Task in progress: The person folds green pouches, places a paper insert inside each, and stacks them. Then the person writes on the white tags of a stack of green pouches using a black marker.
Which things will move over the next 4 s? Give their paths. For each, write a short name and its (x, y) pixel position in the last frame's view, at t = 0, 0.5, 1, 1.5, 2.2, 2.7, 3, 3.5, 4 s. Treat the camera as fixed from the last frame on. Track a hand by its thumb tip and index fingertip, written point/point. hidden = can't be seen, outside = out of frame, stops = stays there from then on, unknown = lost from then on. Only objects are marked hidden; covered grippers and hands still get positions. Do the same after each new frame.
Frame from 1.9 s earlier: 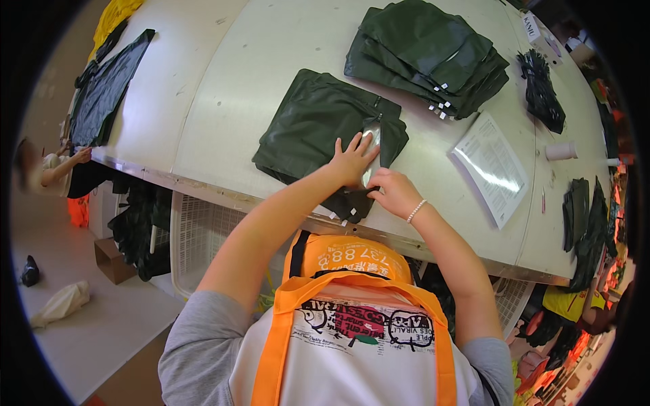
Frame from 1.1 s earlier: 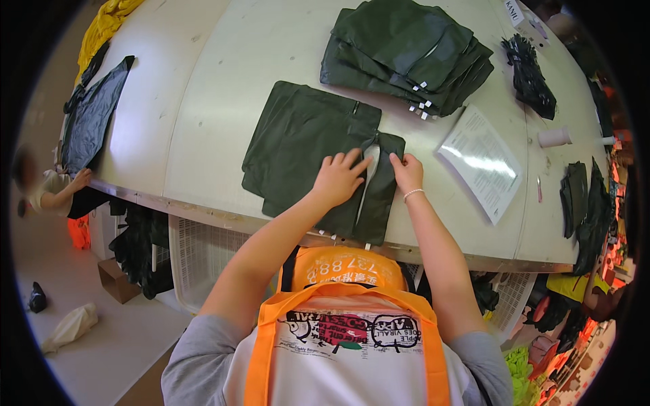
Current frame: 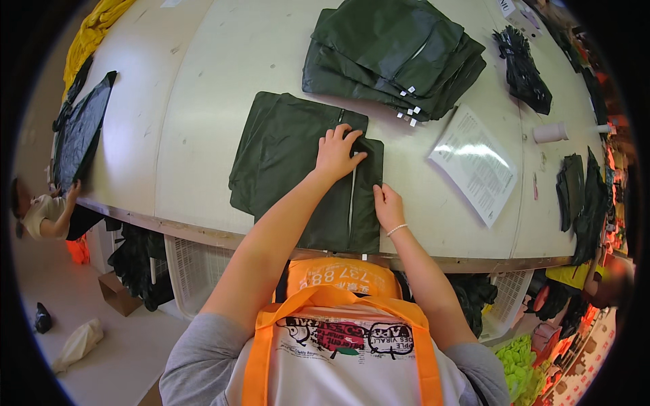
green zip pouch: (320, 193) (318, 193) (318, 193) (319, 189) (313, 190) (335, 171) (393, 41) (383, 33) (383, 33)
printed paper insert: (353, 193) (352, 188) (351, 198) (352, 202) (363, 200) (371, 198) (422, 65) hidden hidden
printed paper insert: hidden hidden hidden hidden hidden hidden hidden (474, 167) (491, 167)
left hand: (361, 153)/(358, 133) (368, 159)/(374, 146) (346, 169)/(352, 162) (344, 167)/(351, 161) (351, 175)/(347, 163) (297, 167)/(299, 152) (317, 181)/(307, 159) (327, 189)/(324, 169) (320, 183)/(310, 179)
right hand: (375, 187)/(379, 191) (370, 175)/(378, 169) (352, 191)/(364, 185) (356, 186)/(367, 185) (369, 191)/(379, 186) (395, 186)/(395, 185) (445, 69)/(444, 73) (497, 201)/(496, 211) (529, 206)/(525, 206)

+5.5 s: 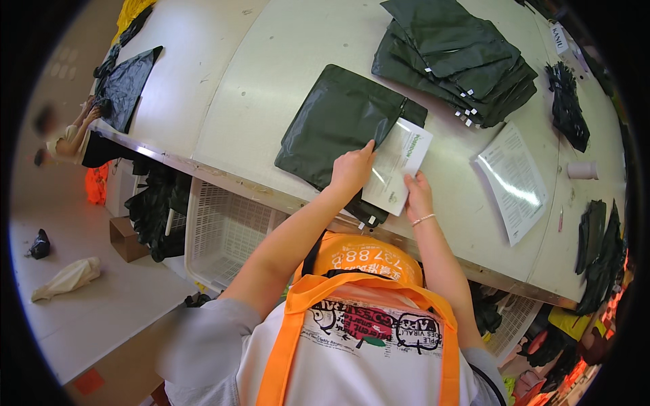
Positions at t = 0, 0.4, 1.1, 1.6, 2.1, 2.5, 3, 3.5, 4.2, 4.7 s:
green zip pouch: (345, 137) (344, 138) (348, 146) (348, 156) (347, 156) (362, 171) (454, 42) (445, 36) stops
printed paper insert: (396, 165) (383, 162) (393, 152) (387, 179) (395, 153) (430, 122) (477, 81) hidden hidden hidden
printed paper insert: hidden hidden hidden hidden hidden hidden hidden (505, 183) (530, 190) (411, 170)
left hand: (373, 155)/(371, 143) (368, 157)/(367, 148) (382, 170)/(386, 147) (389, 184)/(399, 157) (385, 200)/(398, 170) (379, 218)/(379, 214) (370, 163)/(366, 140) (367, 165)/(367, 147) (368, 158)/(364, 154) (374, 159)/(373, 154)
right hand: (405, 174)/(403, 168) (388, 164)/(382, 160) (414, 165)/(414, 168) (394, 208)/(397, 203) (396, 203)/(398, 199) (405, 199)/(413, 201) (499, 81)/(503, 85) (521, 221)/(528, 231) (555, 243)/(552, 239) (439, 191)/(438, 189)

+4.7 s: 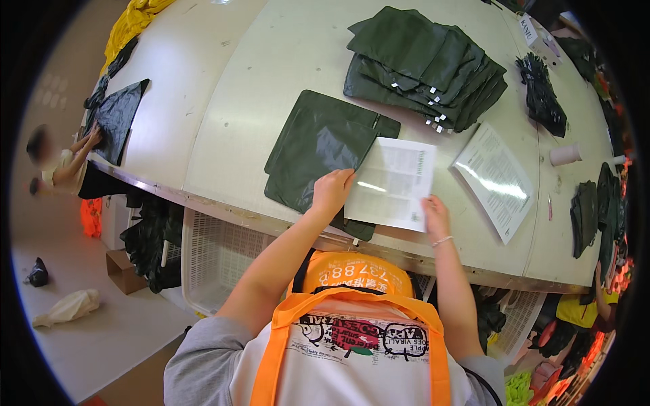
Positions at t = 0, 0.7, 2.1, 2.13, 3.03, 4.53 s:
green zip pouch: (325, 173) (321, 159) (327, 169) (327, 168) (416, 56) (414, 55)
green zip pouch: (340, 112) (340, 112) (340, 112) (340, 112) (340, 112) (330, 171)
printed paper insert: (391, 184) (371, 178) (370, 186) (370, 185) (446, 75) (440, 72)
left hand: (352, 176)/(351, 172) (352, 173)/(350, 171) (364, 214)/(375, 175) (362, 213)/(374, 175) (349, 162)/(341, 141) (347, 188)/(342, 182)
right hand: (421, 200)/(420, 199) (370, 190)/(368, 186) (376, 222)/(379, 218) (376, 221)/(378, 216) (463, 86)/(464, 86) (513, 256)/(512, 247)

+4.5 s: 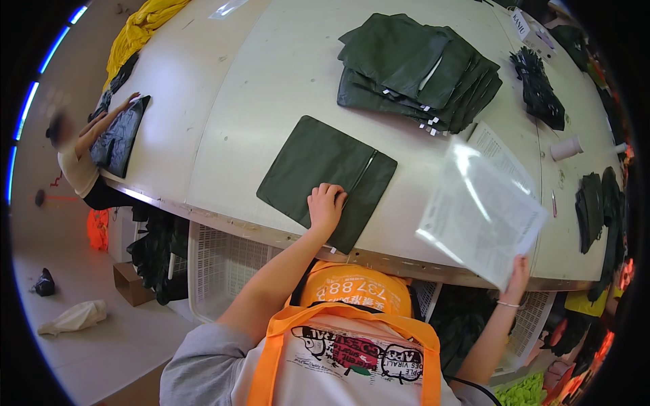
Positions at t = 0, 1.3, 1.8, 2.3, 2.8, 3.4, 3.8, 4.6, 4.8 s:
green zip pouch: (327, 181) (305, 182) (302, 179) (302, 178) (336, 186) (342, 179) (354, 143) (412, 41) (413, 33)
printed paper insert: (480, 213) (369, 188) (350, 193) (348, 188) (378, 208) (374, 196) hidden hidden hidden
black marker: hidden hidden hidden hidden hidden (470, 131) (470, 131) (480, 127) (507, 136)
left hand: (345, 197)/(340, 191) (343, 186)/(338, 186) (332, 189)/(328, 190) (333, 195)/(349, 179) (374, 225)/(379, 181) (315, 175)/(296, 153) (296, 140)/(297, 136) (376, 56)/(369, 68) (378, 45)/(367, 58)
right hand: (518, 254)/(517, 245) (379, 200)/(380, 192) (355, 195)/(347, 193) (367, 195)/(367, 195) (379, 245)/(376, 239) (388, 210)/(403, 207) (410, 165)/(414, 173) (494, 133)/(495, 130) (514, 145)/(517, 143)

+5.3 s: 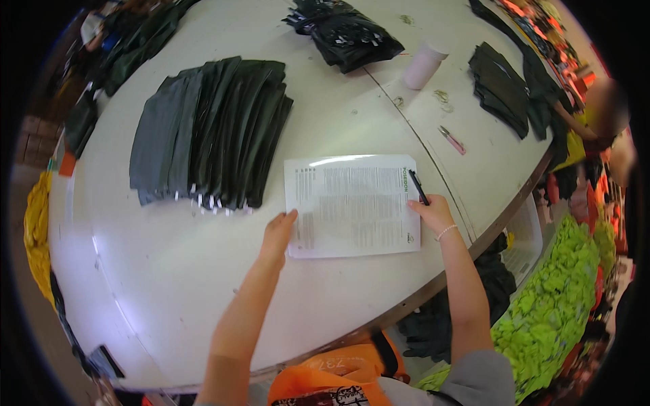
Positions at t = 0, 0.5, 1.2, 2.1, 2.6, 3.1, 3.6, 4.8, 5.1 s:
stack of printed paper sheets: (352, 205) (354, 209) (357, 211) outside (461, 33) (449, 87) (387, 242) (377, 246) (383, 248)
thin batch of printed sheets: hidden hidden hidden (358, 213) (355, 217) (371, 241) hidden hidden hidden
black marker: (418, 188) (419, 183) (423, 187) (479, 81) (490, 51) hidden hidden (454, 219) (399, 193)
left hand: (291, 213)/(295, 218) (306, 211)/(289, 215) (305, 213)/(289, 210) (312, 210)/(272, 200) (321, 230)/(287, 224) (330, 248)/(305, 250) (288, 233)/(320, 226) (322, 254)/(313, 241) (319, 263)/(310, 247)
right hand: (410, 205)/(417, 210) (408, 198)/(414, 203) (404, 206)/(404, 203) (494, 28)/(482, 23) (499, 41)/(494, 40) unknown

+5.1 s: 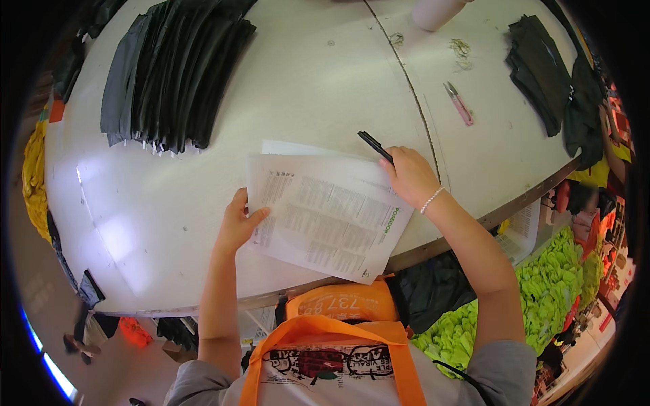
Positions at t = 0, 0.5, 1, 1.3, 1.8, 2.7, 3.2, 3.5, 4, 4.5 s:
stack of printed paper sheets: (330, 215) (328, 219) (328, 218) (327, 219) (330, 218) (314, 231) (309, 195) (311, 197) (321, 199) (364, 151)
black marker: (378, 148) (378, 168) (376, 164) (376, 157) (375, 157) (410, 225) (429, 210) (420, 213) (424, 228) (438, 175)
left hand: (265, 212)/(261, 192) (269, 220)/(266, 195) (270, 218)/(266, 193) (271, 218)/(268, 194) (271, 218)/(268, 196) (251, 239)/(246, 216) (242, 216)/(226, 188) (251, 211)/(243, 194) (255, 192)/(243, 179) (316, 122)/(302, 106)
right hand: (383, 161)/(390, 159) (379, 180)/(382, 176) (376, 176)/(383, 173) (377, 173)/(385, 175) (374, 172)/(382, 172) (403, 224)/(390, 212) (406, 205)/(417, 177) (393, 210)/(397, 188) (403, 196)/(404, 175) (424, 177)/(417, 174)

